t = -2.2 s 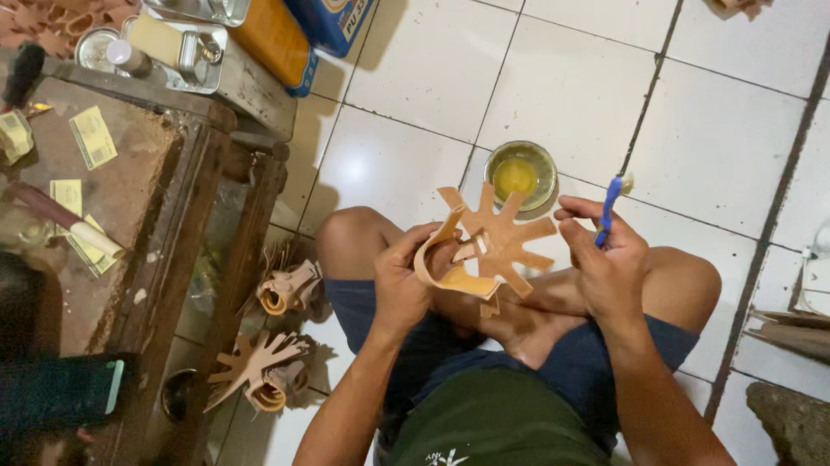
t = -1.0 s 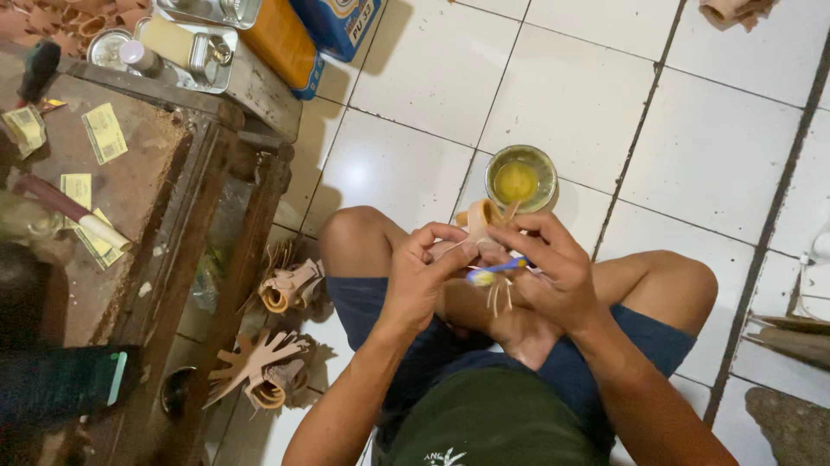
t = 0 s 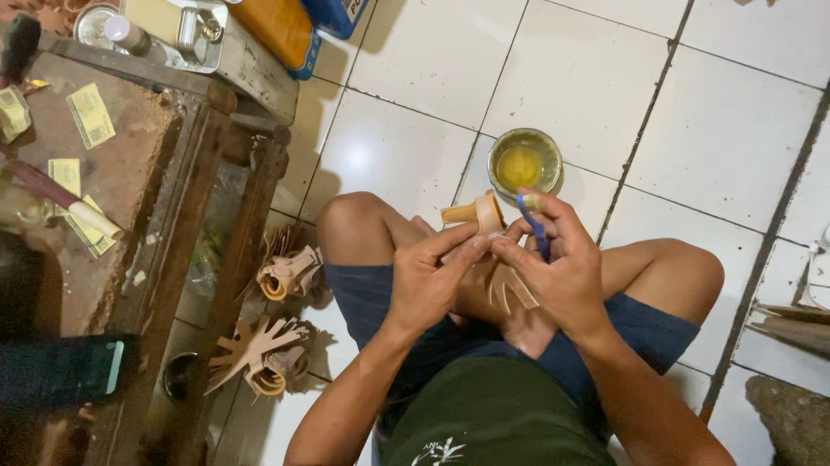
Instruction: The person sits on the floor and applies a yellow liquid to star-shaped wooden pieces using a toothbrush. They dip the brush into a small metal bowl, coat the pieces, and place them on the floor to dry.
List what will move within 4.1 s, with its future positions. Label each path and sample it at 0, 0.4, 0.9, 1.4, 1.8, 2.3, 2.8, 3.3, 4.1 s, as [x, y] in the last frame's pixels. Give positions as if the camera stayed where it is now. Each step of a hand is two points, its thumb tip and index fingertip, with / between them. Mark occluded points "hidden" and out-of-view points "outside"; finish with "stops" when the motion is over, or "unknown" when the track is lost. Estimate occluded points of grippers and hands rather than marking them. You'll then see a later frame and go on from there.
blue toothbrush: [536, 228] [535, 234] [528, 236] [573, 227] [574, 232] [562, 184] [578, 167] [556, 185] [748, 174]
tan star-shaped piece with loop: [490, 246] [480, 269] [500, 242] [496, 253] [512, 240] [494, 205] [485, 207] [417, 243] [447, 232]
left hand: [476, 248]/[477, 226] [474, 262]/[474, 240] [470, 259]/[459, 230] [469, 257]/[470, 231] [485, 247]/[500, 248] [471, 224]/[481, 221] [452, 217]/[452, 177] [398, 234]/[395, 214] [439, 191]/[438, 186]
right hand: [495, 245]/[521, 193] [504, 259]/[515, 203] [508, 252]/[516, 233] [554, 234]/[533, 247] [541, 239]/[541, 236] [499, 187]/[496, 166] [526, 190]/[527, 196] [557, 196]/[556, 189] [752, 210]/[758, 191]

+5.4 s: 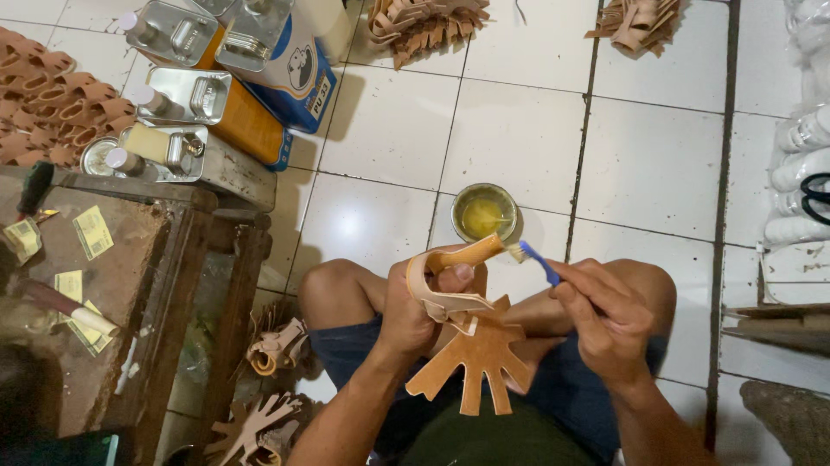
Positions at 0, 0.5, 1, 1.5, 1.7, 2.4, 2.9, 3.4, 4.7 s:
blue toothbrush: [539, 261] [557, 250] [513, 260] [508, 234] [498, 230] [622, 203] [518, 262] [555, 234] [555, 245]
tan star-shaped piece with loop: [467, 330] [456, 293] [455, 330] [451, 331] [436, 318] [430, 300] [457, 314] [449, 313] [486, 303]
left hand: [468, 267]/[478, 254] [457, 297]/[461, 281] [453, 317]/[470, 297] [448, 327]/[465, 298] [437, 328]/[447, 298] [432, 310]/[441, 273] [464, 318]/[479, 288] [457, 330]/[468, 294] [455, 303]/[474, 268]
right hand: [553, 282]/[548, 258] [575, 274]/[566, 252] [540, 277]/[527, 255] [529, 252]/[522, 234] [509, 239]/[505, 229] [634, 220]/[633, 208] [544, 277]/[534, 255] [570, 256]/[565, 235] [535, 269]/[533, 260]

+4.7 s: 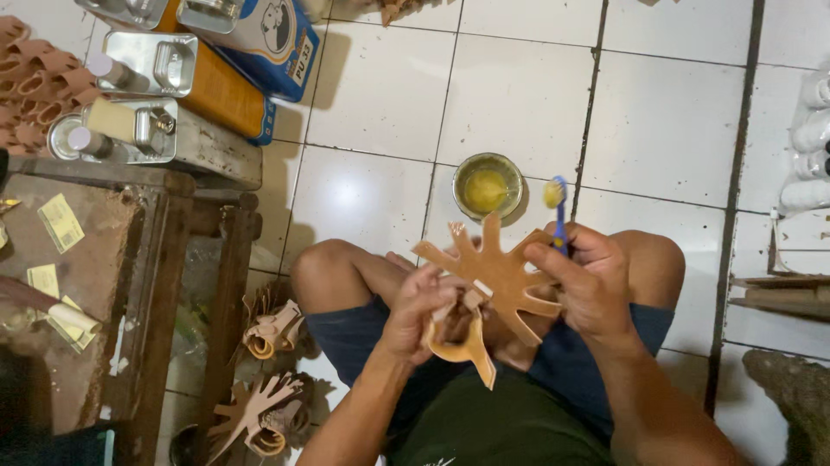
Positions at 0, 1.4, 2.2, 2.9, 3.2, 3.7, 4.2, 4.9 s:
blue toothbrush: [560, 223] [566, 219] [533, 217] [527, 246] [535, 226] [532, 243] [540, 253] [567, 205]
tan star-shaped piece with loop: [486, 287] [429, 270] [441, 270] [434, 257] [438, 258] [431, 241] [434, 242] [420, 234]
left hand: [453, 291]/[473, 253] [444, 276]/[448, 270] [455, 274]/[461, 254] [440, 255]/[445, 216] [444, 256]/[458, 240] [409, 231]/[461, 230] [416, 232]/[463, 236] [429, 234]/[455, 231]
right hand: [538, 249]/[536, 239] [582, 241]/[575, 220] [556, 247]/[550, 223] [552, 262]/[544, 239] [559, 249]/[552, 226] [549, 263]/[542, 241] [559, 262]/[554, 240] [582, 235]/[579, 210]

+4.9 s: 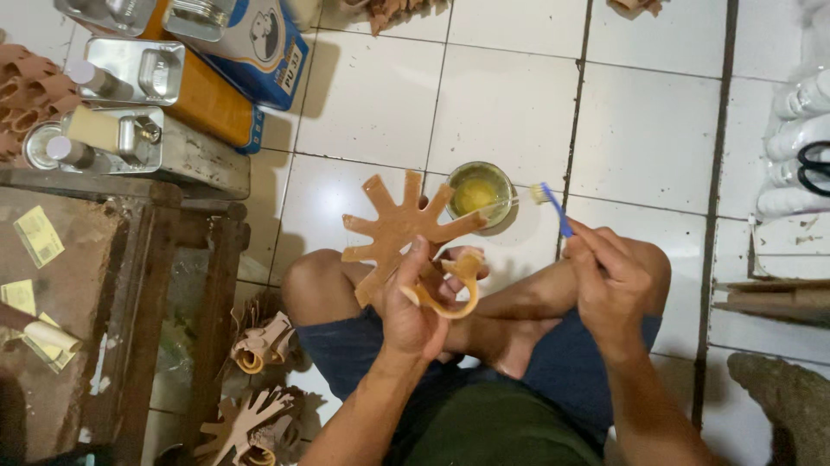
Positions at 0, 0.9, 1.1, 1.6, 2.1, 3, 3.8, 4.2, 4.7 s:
blue toothbrush: [559, 214] [574, 209] [668, 221] [676, 269] [654, 275] [672, 244] [554, 207] [589, 207] [577, 212]
tan star-shaped piece with loop: [415, 243] [411, 244] [488, 206] [673, 167] stops
left hand: [424, 243]/[450, 240] [462, 251]/[454, 241] [476, 209]/[489, 205] [619, 177]/[627, 184] [679, 195]/[672, 200] [366, 260]/[374, 280] [252, 316]/[254, 310] [367, 247]/[366, 238] [495, 120]/[533, 96]
right hand: [574, 242]/[571, 218] [583, 230]/[582, 212] [666, 245]/[659, 236] [675, 282]/[668, 265] [664, 285]/[660, 271] [677, 260]/[669, 247] [555, 227]/[550, 222] [593, 228]/[585, 220] [582, 229]/[579, 219]

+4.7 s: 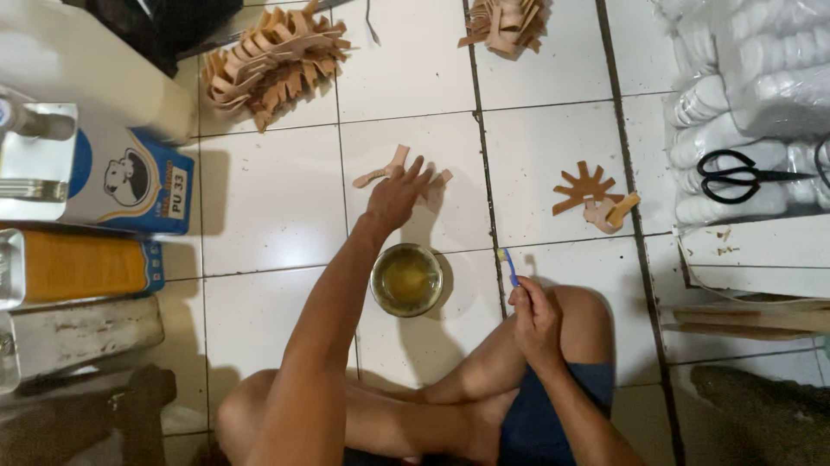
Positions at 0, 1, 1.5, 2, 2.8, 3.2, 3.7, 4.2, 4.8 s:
blue toothbrush: [511, 272] [430, 276] [538, 274] [448, 351] [490, 340] [499, 324] [477, 349] [452, 374] [458, 379]
tan branched strap piece: [403, 175] [340, 363] [379, 394] [400, 418] [396, 364] [389, 348] [383, 367] [346, 382] [356, 371]
left hand: [407, 195]/[438, 164] [314, 343]/[321, 329] [366, 367]/[363, 349] [384, 380]/[395, 395] [366, 363]/[383, 360] [426, 395]/[435, 383] [431, 392]/[446, 380] [393, 380]/[403, 375] [396, 387]/[405, 377]
right hand: [519, 289]/[515, 279] [443, 281]/[449, 283] [555, 310]/[549, 291] [472, 369]/[461, 344] [487, 373]/[475, 356] [491, 350]/[474, 350] [450, 379]/[464, 377] [473, 398]/[459, 370] [483, 388]/[468, 370]

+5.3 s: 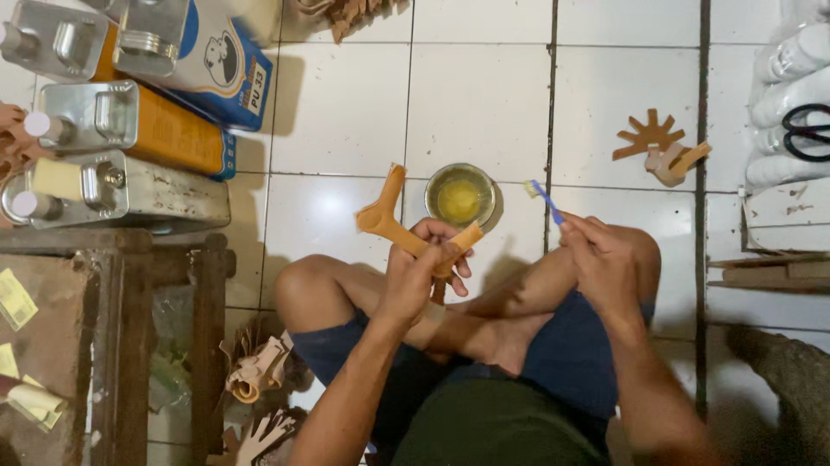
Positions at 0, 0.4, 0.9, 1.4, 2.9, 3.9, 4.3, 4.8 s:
blue toothbrush: [550, 206] [643, 197] [642, 194] [633, 188] [455, 277] [484, 244] [470, 270] [527, 242]
tan branched strap piece: [412, 242] [437, 130] outside stops
tan star-shaped piece with loop: [259, 368] [259, 368] [259, 368] [259, 368] [339, 315] [453, 298] [444, 297] [445, 293]
left hand: [449, 246]/[453, 239] [459, 137]/[451, 123] outside [372, 199]/[362, 181] [330, 322]/[313, 315] [433, 286]/[439, 278] [422, 274]/[435, 260] [439, 286]/[433, 262]
right hand: [566, 227]/[562, 213] [647, 218]/[643, 213] [645, 213]/[640, 208] [639, 210]/[635, 207] [435, 291]/[428, 281] [464, 278]/[467, 258] [454, 299]/[458, 286] [479, 270]/[474, 244]

